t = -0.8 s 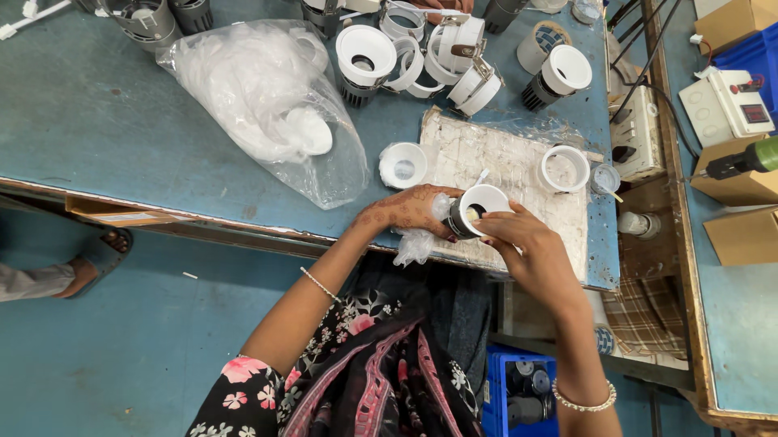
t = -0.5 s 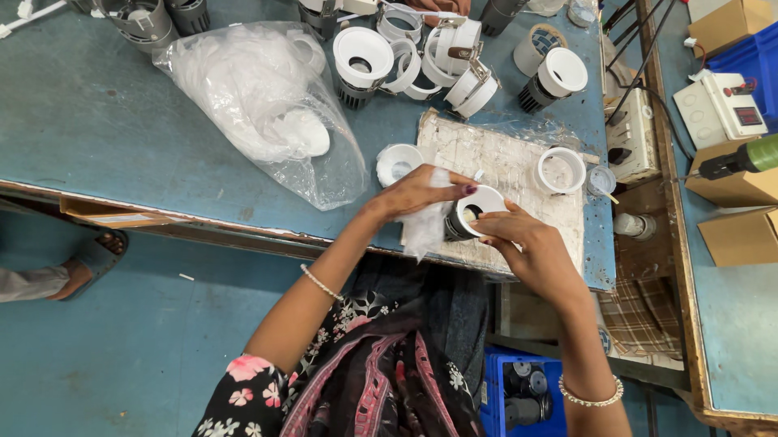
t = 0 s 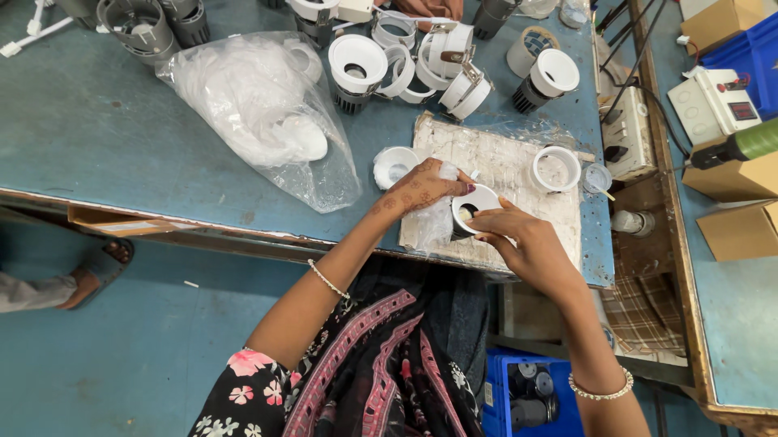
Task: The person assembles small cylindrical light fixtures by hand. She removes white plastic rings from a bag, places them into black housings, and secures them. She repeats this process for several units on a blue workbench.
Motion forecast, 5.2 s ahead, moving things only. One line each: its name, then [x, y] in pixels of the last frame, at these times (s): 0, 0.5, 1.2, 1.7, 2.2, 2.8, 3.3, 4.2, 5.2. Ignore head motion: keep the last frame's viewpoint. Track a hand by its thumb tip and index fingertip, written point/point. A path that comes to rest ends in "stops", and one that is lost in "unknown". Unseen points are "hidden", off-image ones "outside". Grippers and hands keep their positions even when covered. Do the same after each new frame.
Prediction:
dark light housing with white reflector: [472, 211] [471, 206] [472, 212] [474, 213] [474, 214] [473, 208] [455, 218] [473, 257] [589, 298]
white trim ring with spring clips: [556, 169] [556, 169] [556, 169] [556, 169] [556, 169] [556, 169] [556, 169] [556, 169] [538, 170]
small crumpled plastic wrapper: [434, 216] [435, 214] [438, 219] [437, 222] [438, 223] [435, 226] [426, 227] [431, 273] [506, 196]
left hand: [472, 190]/[471, 188] [474, 185]/[470, 185] [477, 191]/[477, 186] [476, 195]/[478, 189] [474, 195]/[476, 189] [455, 181]/[462, 186] [439, 188]/[437, 177] [445, 268]/[461, 231] [533, 164]/[523, 147]
right hand: [485, 236]/[469, 219] [483, 234]/[472, 218] [490, 236]/[473, 220] [488, 238]/[472, 223] [484, 241]/[471, 225] [508, 201]/[503, 175] [443, 191]/[461, 153] [466, 291]/[508, 248] [633, 311]/[599, 284]

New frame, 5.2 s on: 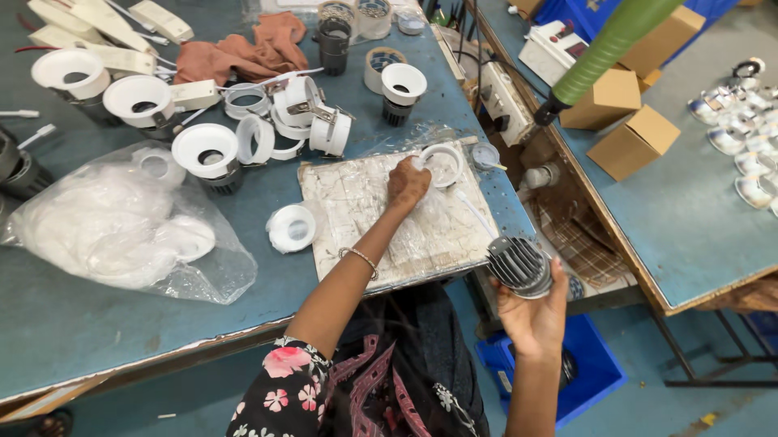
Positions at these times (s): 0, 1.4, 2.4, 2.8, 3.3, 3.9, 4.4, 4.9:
dark light housing with white reflector: [521, 266] [398, 273] [386, 254] [379, 285] [376, 293] [374, 298] [386, 287] [385, 284]
white trim ring with spring clips: [440, 166] [370, 272] [383, 254] [380, 292] [377, 300] [374, 308] [387, 295] [385, 294]
small crumpled plastic wrapper: [424, 200] [362, 320] [359, 303] [361, 356] [355, 369] [353, 332] [366, 354] [377, 351]
left hand: [432, 164]/[419, 151] [356, 269]/[358, 242] [363, 257]/[356, 246] [362, 309]/[348, 306] [362, 320]/[348, 308] [359, 329]/[355, 307] [368, 314]/[354, 310] [370, 310]/[355, 306]
right hand: [561, 261]/[524, 249] [405, 303]/[416, 237] [405, 259]/[409, 258] [398, 310]/[404, 298] [398, 315]/[409, 295] [395, 316]/[405, 311] [395, 314]/[406, 304] [390, 308]/[402, 300]

